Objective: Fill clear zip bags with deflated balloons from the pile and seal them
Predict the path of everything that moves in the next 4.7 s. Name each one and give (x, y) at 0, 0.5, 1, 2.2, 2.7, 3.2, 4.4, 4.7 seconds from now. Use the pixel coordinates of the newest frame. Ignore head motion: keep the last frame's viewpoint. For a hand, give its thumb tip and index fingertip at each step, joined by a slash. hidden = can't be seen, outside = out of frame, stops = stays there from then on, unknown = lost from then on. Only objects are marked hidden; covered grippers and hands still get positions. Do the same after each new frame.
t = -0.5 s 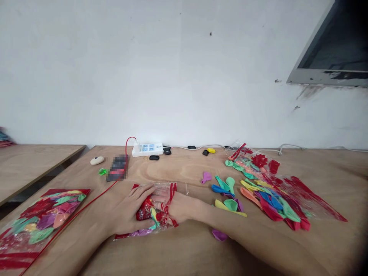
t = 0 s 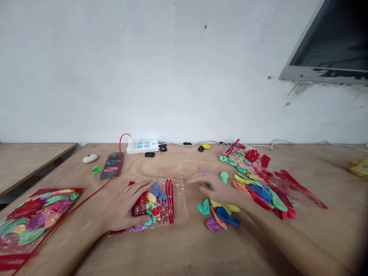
yellow balloons: (225, 206) (218, 201) (222, 200) (211, 177) (180, 196) hidden hidden (159, 190)
right hand: (202, 187)/(187, 184) (220, 210)/(212, 198) (217, 196)/(214, 194) (220, 184)/(212, 177) (188, 204)/(177, 195) (152, 208)/(139, 207) unknown

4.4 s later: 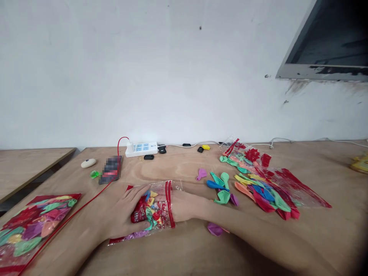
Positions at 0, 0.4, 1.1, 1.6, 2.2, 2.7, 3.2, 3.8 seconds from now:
light green balloons: (223, 197) (223, 197) (223, 197) (223, 197) (225, 197) (226, 194) (224, 185) (223, 190)

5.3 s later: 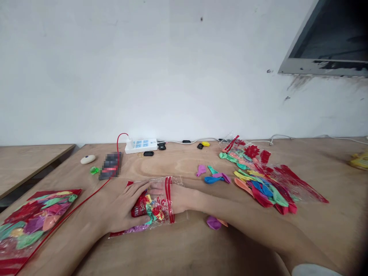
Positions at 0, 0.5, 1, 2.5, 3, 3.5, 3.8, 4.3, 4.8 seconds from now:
dark blue balloon: hidden hidden hidden (226, 168) (209, 179) (207, 174) (206, 175) (206, 177) (204, 174)
blue balloon: (212, 179) (212, 179) (212, 179) (212, 179) (208, 180) (206, 176) (205, 176) stops

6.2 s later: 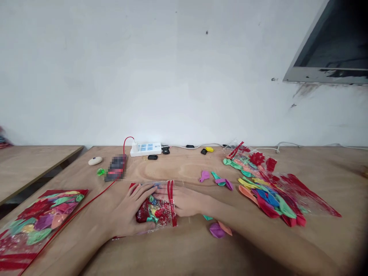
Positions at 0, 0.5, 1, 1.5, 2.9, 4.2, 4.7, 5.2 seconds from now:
clear zip bag with red print: (155, 206) (156, 205) (156, 206) (157, 206) (156, 206) (155, 200) (148, 198) (148, 198)
purple balloon: (217, 230) (217, 230) (217, 230) (217, 230) (215, 198) (188, 180) (166, 202) (165, 202)
pink-purple balloon: (204, 176) (204, 176) (204, 176) (204, 176) (204, 176) (182, 178) (161, 200) (158, 202)
orange balloon: (225, 228) (222, 220) (221, 212) (221, 208) (217, 191) stops
left hand: (153, 223)/(158, 189) (154, 223)/(158, 188) (153, 224)/(158, 189) (153, 224)/(158, 189) (153, 222)/(158, 189) (152, 206)/(157, 192) (155, 209)/(157, 205) (149, 203)/(152, 212)

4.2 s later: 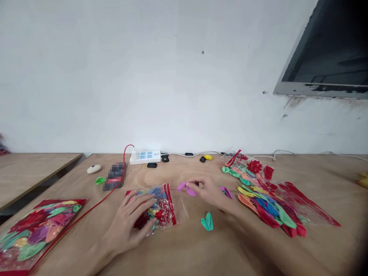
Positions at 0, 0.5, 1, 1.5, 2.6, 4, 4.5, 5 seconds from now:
clear zip bag with red print: (155, 209) (149, 206) (149, 206) (152, 210) (161, 232) (161, 220) stops
purple balloon: (187, 189) (166, 211) (165, 211) (174, 195) hidden hidden hidden hidden
pink-purple balloon: (182, 186) (161, 209) (158, 211) (170, 194) hidden hidden hidden hidden
mint green balloon: (207, 222) (207, 222) (207, 222) (207, 222) (207, 222) (207, 222) (208, 214) (207, 205)
mint green balloon: (217, 187) (217, 187) (217, 187) (217, 187) (217, 187) (198, 200) stops
left hand: (151, 215)/(157, 201) (155, 218)/(158, 214) (150, 212)/(152, 221) (151, 213)/(155, 199) (158, 253)/(164, 207) (156, 233)/(158, 198) stops
right hand: (187, 183)/(183, 187) (165, 205)/(163, 211) (167, 204)/(165, 209) (175, 189)/(171, 189) (164, 256)/(151, 243) (217, 212)/(203, 208) (213, 205)/(212, 209) (213, 200)/(211, 200)

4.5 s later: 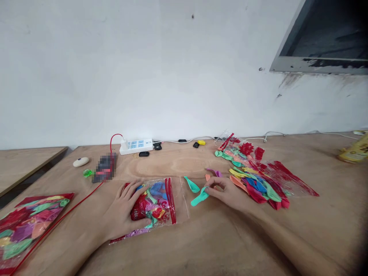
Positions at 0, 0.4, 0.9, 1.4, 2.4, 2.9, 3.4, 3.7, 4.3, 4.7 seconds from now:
mint green balloon: (200, 197) (199, 189) (208, 174) (192, 185) hidden hidden hidden (148, 193) stops
mint green balloon: (192, 185) (192, 185) (192, 185) (190, 183) hidden hidden hidden (148, 192) stops
dark purple balloon: (215, 173) (215, 173) (215, 173) (215, 173) (215, 173) (215, 173) (215, 173) (215, 173) (217, 175) (214, 182)
right hand: (206, 188)/(205, 192) (206, 184)/(204, 183) (215, 173)/(210, 170) (200, 197)/(192, 191) (178, 216)/(166, 209) unknown

